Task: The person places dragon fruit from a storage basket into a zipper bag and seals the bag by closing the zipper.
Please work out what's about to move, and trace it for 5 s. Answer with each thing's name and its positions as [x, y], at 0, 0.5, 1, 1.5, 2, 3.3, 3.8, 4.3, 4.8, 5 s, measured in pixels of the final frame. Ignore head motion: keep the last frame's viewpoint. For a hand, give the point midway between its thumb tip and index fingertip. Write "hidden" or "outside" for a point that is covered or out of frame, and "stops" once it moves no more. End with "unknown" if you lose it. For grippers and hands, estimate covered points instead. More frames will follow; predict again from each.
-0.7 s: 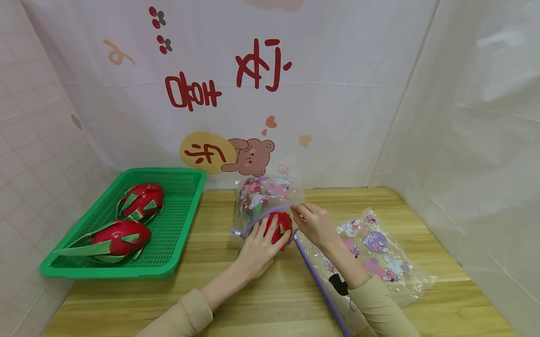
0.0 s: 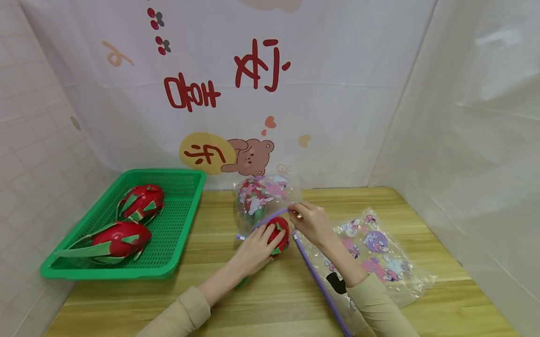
red dragon fruit: [276, 235] [276, 234] [277, 232] [278, 225] [278, 225] [277, 219] stops
left hand: [279, 248] [279, 245] [279, 245] [283, 234] [282, 239] [282, 235] [281, 235] [281, 237] [282, 233] [279, 237]

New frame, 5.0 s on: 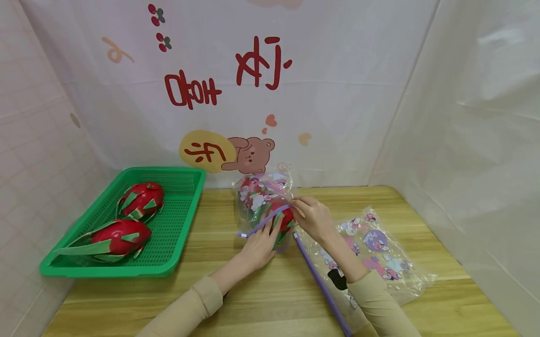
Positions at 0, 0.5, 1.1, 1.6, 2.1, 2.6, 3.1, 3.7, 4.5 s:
red dragon fruit: [281, 215] [281, 213] [282, 212] [281, 209] [280, 208] [281, 206] [281, 205] [282, 203] [283, 201]
left hand: [280, 235] [281, 230] [284, 234] [286, 228] [282, 231] [283, 224] [280, 227] [281, 220] [283, 210]
right hand: [291, 207] [291, 207] [296, 209] [295, 210] [291, 205] [292, 202] [294, 200] [295, 195] [293, 189]

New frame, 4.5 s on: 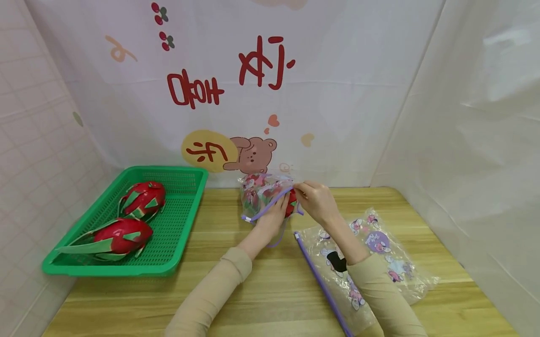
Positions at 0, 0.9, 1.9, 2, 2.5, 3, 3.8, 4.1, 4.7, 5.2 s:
clear cartoon-print zipper bag: [269, 198] [270, 198] [271, 199] [271, 201] [272, 204] [272, 206] [272, 205] [274, 203] [275, 210] [277, 207]
left hand: [285, 211] [285, 212] [282, 224] [273, 222] [252, 227] [243, 230] [237, 230] [238, 228] [235, 234] [240, 231]
right hand: [296, 190] [296, 190] [298, 189] [298, 190] [300, 202] [301, 227] [312, 225] [316, 225] [313, 234] [264, 228]

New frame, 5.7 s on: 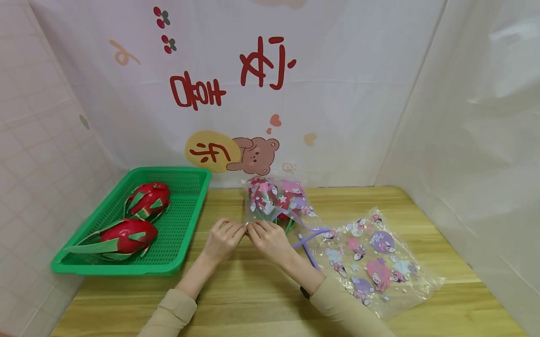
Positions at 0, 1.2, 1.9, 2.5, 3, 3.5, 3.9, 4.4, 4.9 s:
clear cartoon-print zipper bag: [279, 207] [279, 204] [283, 197] [281, 196] [281, 196] [279, 196] [279, 196] [278, 199] [277, 206]
left hand: [245, 229] [247, 226] [249, 210] [249, 209] [247, 211] [241, 211] [241, 212] [238, 215] [235, 227]
right hand: [247, 229] [260, 226] [271, 211] [280, 210] [286, 210] [300, 211] [314, 211] [329, 213] [324, 225]

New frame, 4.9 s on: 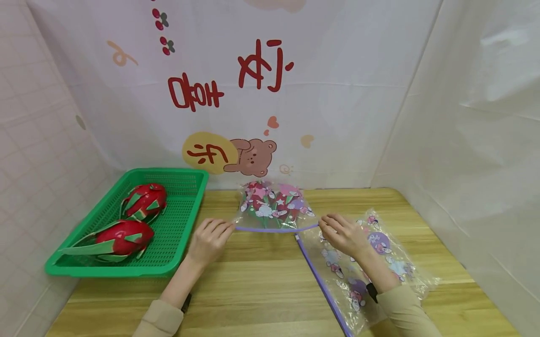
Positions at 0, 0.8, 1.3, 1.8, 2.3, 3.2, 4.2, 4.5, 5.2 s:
red dragon fruit: [285, 204] [284, 211] [284, 211] [284, 213] [294, 214] [299, 211] [297, 208] [297, 205] [327, 197]
clear cartoon-print zipper bag: [274, 207] [270, 221] [269, 222] [270, 221] [280, 220] [289, 216] [285, 217] [285, 215] [314, 203]
left hand: [233, 227] [196, 220] stops
right hand: [321, 226] [311, 240] [262, 215] [260, 214] [273, 209] [282, 203] [302, 193] [299, 192] [329, 182]

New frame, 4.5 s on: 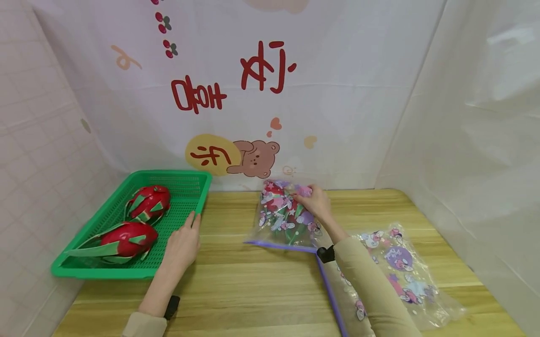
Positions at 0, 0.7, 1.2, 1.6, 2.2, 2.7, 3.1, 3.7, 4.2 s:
red dragon fruit: [300, 207] [330, 199] [367, 203] [379, 205] [381, 210] [386, 210] stops
clear cartoon-print zipper bag: [288, 216] [318, 205] [353, 208] [369, 210] [369, 215] [375, 219] stops
clear cartoon-print zipper bag: [383, 280] [383, 280] [383, 280] [383, 280] [383, 280] [383, 280] [377, 283] [363, 285] [323, 274]
right hand: [302, 194] [333, 183] [375, 186] [393, 189] [384, 195] [321, 242] [326, 255] [321, 252] [297, 228]

